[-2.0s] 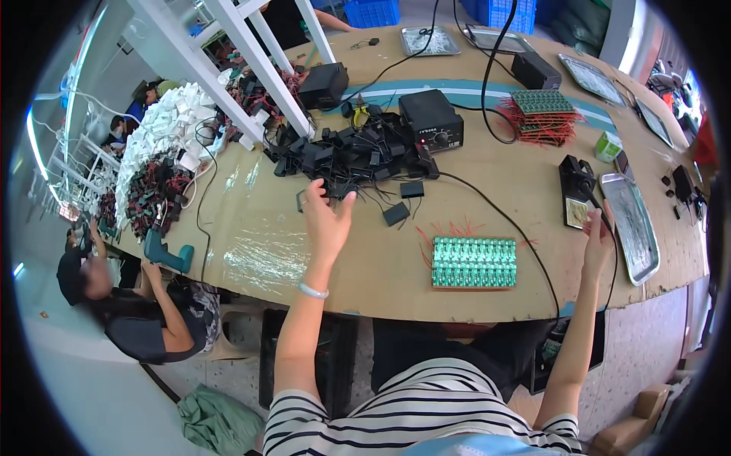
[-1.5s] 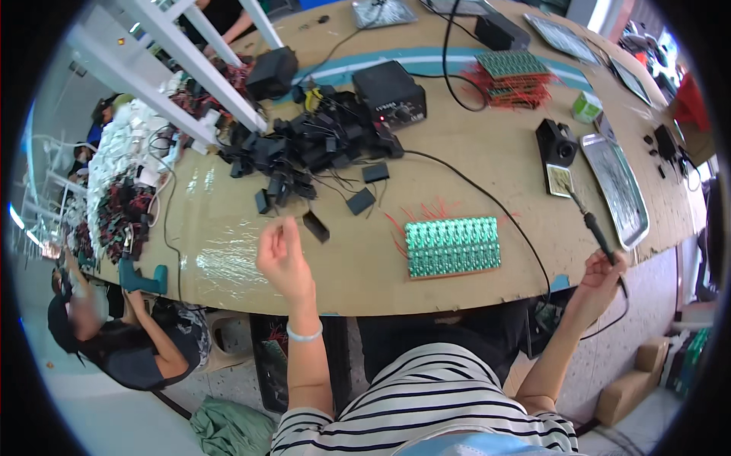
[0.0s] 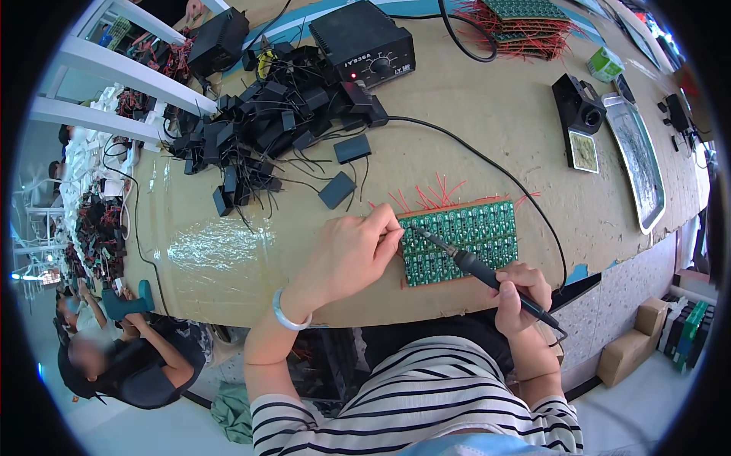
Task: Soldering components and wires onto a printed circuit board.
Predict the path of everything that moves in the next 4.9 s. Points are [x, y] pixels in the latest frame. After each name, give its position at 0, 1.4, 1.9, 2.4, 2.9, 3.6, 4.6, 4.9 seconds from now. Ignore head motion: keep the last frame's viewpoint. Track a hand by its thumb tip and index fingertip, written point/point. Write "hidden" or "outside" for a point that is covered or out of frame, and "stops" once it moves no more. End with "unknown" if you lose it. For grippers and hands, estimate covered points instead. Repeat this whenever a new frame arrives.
soldering iron: [480, 270] [489, 275] [493, 286] [486, 290] [478, 292] [518, 289] [518, 293] [513, 290]
black two-wire capacitor: hidden hidden hidden hidden [345, 244] [344, 246] [350, 265] [350, 265]
black two-wire capacitor: [336, 190] [336, 190] [336, 190] [336, 190] [336, 190] [336, 190] [330, 185] [323, 241]
left hand: [396, 232]/[387, 233] [399, 238]/[387, 232] [392, 258]/[391, 249] [389, 258]/[393, 250] [397, 257]/[400, 249] [399, 255]/[397, 258] [308, 172]/[278, 153] [322, 208]/[333, 187]
right hand: [506, 280]/[503, 278] [509, 288]/[513, 288] [513, 298]/[516, 296] [507, 302]/[512, 300] [493, 303]/[500, 302] [540, 313]/[538, 308] [545, 314]/[541, 309] [539, 308]/[535, 305]

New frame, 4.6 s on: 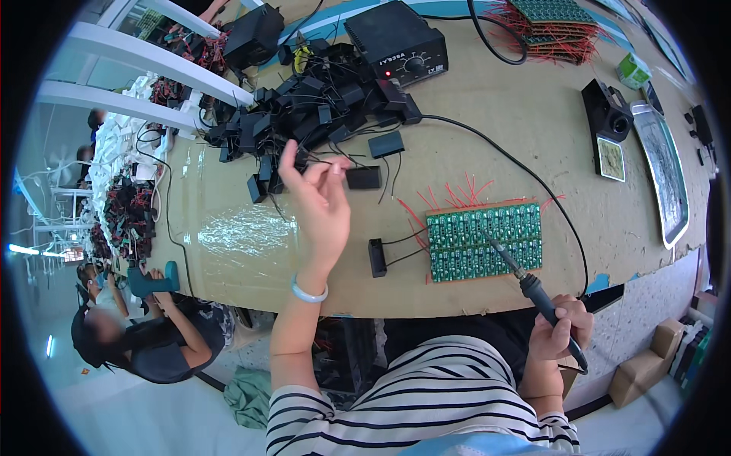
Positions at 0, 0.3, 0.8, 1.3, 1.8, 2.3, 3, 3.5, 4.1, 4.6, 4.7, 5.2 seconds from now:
soldering iron: [538, 296] [533, 293] [505, 276] [501, 276] [523, 285] [525, 293] [508, 301] [502, 296] [534, 302] stops
black two-wire capacitor: [363, 178] [355, 231] [359, 217] [364, 214] [367, 212] hidden hidden hidden hidden hidden [399, 251] [399, 251]
black two-wire capacitor: [386, 145] [386, 145] [386, 145] [386, 145] [386, 145] [386, 145] [386, 145] [386, 145] [386, 145] [386, 145] [386, 145] [392, 206]
left hand: [342, 164]/[313, 144] [354, 199]/[366, 179] [418, 232]/[431, 222] [422, 232]/[431, 222] [427, 229]/[433, 222] [421, 231]/[425, 217] [421, 250]/[433, 240] [428, 249]/[436, 239] [431, 248]/[436, 242] [418, 243]/[434, 222] [395, 222]/[412, 193] [389, 179]/[408, 171]
right hand: [562, 320]/[560, 315] [558, 313]/[554, 310] [524, 293]/[525, 291] [521, 293]/[522, 290] [537, 303]/[542, 301] [544, 313]/[546, 308] [520, 314]/[528, 314] [515, 310]/[522, 308] [551, 322]/[551, 317] [556, 329]/[554, 321] [558, 329]/[556, 323] [548, 321]/[552, 321]

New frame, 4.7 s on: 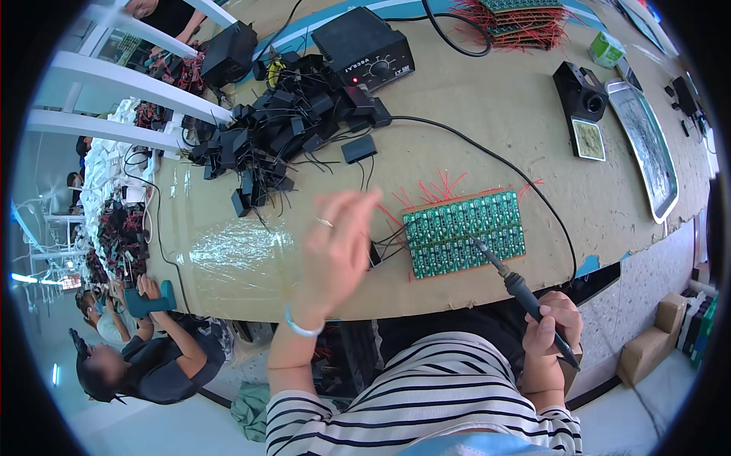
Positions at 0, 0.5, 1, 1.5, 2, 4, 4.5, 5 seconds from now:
soldering iron: [523, 295] [518, 293] [497, 271] [488, 272] [502, 273] [521, 287] [517, 290] [497, 292]
black two-wire capacitor: [359, 149] [365, 209] hidden hidden hidden hidden hidden hidden
left hand: [371, 225]/[383, 195] [359, 184]/[376, 174] [413, 214]/[418, 210] [414, 218]/[417, 214] [415, 220]/[415, 215] [415, 226]/[415, 214] [413, 226]/[416, 218] [425, 236]/[427, 230]
right hand: [547, 315]/[545, 309] [536, 308]/[540, 308] [516, 285]/[520, 285] [506, 285]/[508, 286] [514, 290]/[518, 288] [541, 307]/[541, 303] [538, 309]/[538, 307] [516, 306]/[519, 306]

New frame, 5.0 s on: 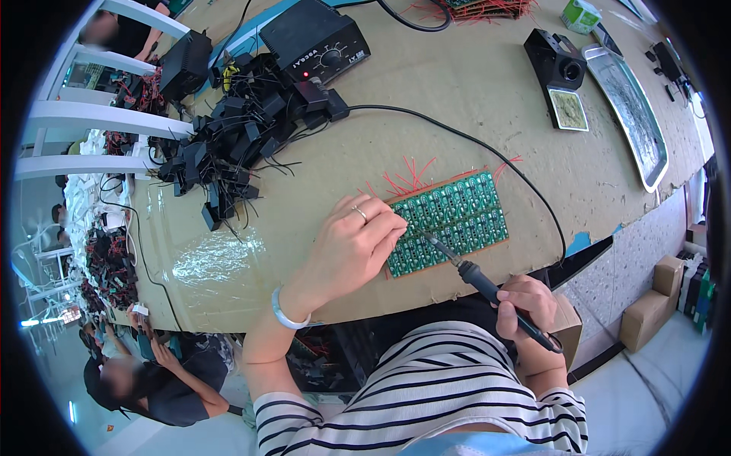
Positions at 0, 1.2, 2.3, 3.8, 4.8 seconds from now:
soldering iron: [481, 283] [508, 287] [523, 283] [541, 210] [502, 250]
black two-wire capacitor: hidden hidden [314, 153] [320, 169] [320, 169]
bunch of black capacitors: [226, 150] [226, 150] [265, 177] [255, 216] [255, 216]
left hand: [398, 231]/[399, 225] [399, 236]/[395, 236] [248, 154]/[247, 143] [288, 171]/[279, 174] [396, 220]/[405, 209]
right hand: [503, 296]/[506, 296] [518, 315]/[528, 306] [536, 310]/[540, 300] [571, 214]/[566, 223] [530, 257]/[527, 261]

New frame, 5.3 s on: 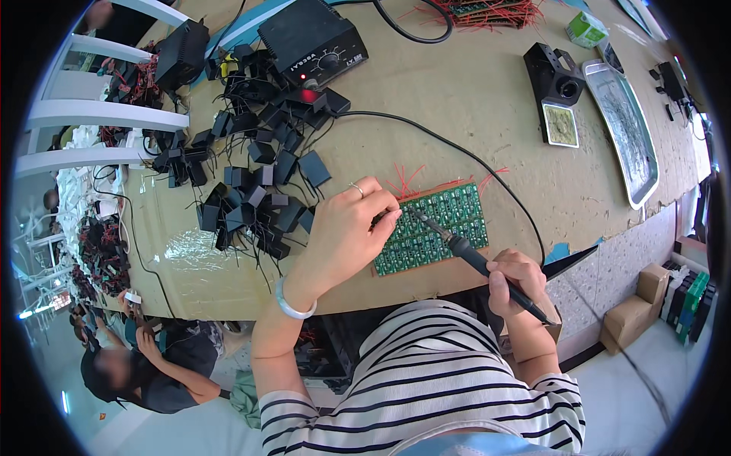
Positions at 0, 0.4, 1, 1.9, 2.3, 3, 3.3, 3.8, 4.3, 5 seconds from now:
soldering iron: [473, 256] [457, 267] [461, 272] [518, 273] [478, 279] [458, 285] [491, 281] [489, 279] [500, 269] [504, 269]
left hand: [397, 214]/[392, 212] [396, 216]/[393, 214] [393, 215]/[387, 218] [398, 235]/[396, 222] [394, 239]/[398, 229] [398, 237]/[401, 230] [398, 237]/[400, 230] [392, 238]/[395, 229] [309, 204]/[300, 202] [276, 196]/[284, 192]
right hand: [489, 266]/[495, 267] [466, 282]/[474, 285] [469, 292]/[474, 293] [533, 297]/[535, 290] [492, 290]/[497, 289] [467, 302]/[473, 302] [498, 304]/[505, 300] [499, 302]/[507, 297] [515, 296]/[519, 286] [523, 292]/[523, 285]

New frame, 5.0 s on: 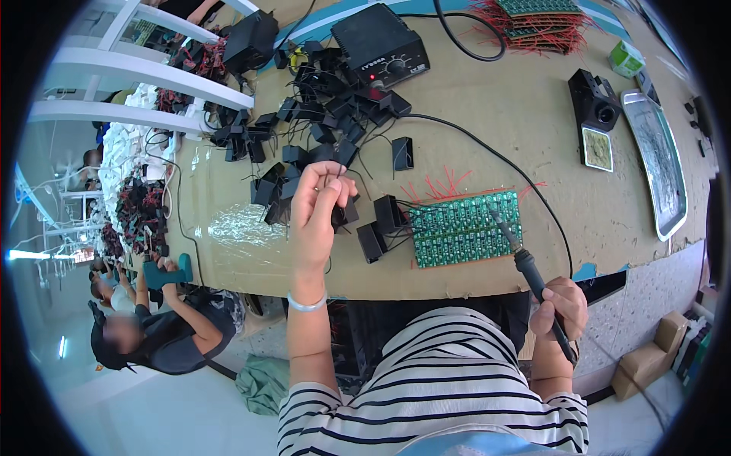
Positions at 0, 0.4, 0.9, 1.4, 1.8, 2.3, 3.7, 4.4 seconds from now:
soldering iron: [532, 274] [519, 272] [506, 262] [490, 270] [522, 272] [520, 281] [521, 288] [533, 285]
left hand: [334, 178]/[341, 175] [434, 213]/[436, 207] [437, 211]/[439, 207] [436, 214]/[438, 211] [434, 215]/[435, 213] [429, 219]/[433, 203] [444, 231]/[447, 224] [442, 205]/[432, 187]
right hand: [547, 297]/[548, 291] [531, 288]/[535, 286] [516, 275]/[521, 274] [497, 290]/[500, 288] [526, 295]/[533, 288] [523, 299]/[531, 295] [525, 311]/[534, 305] [536, 308]/[544, 303]

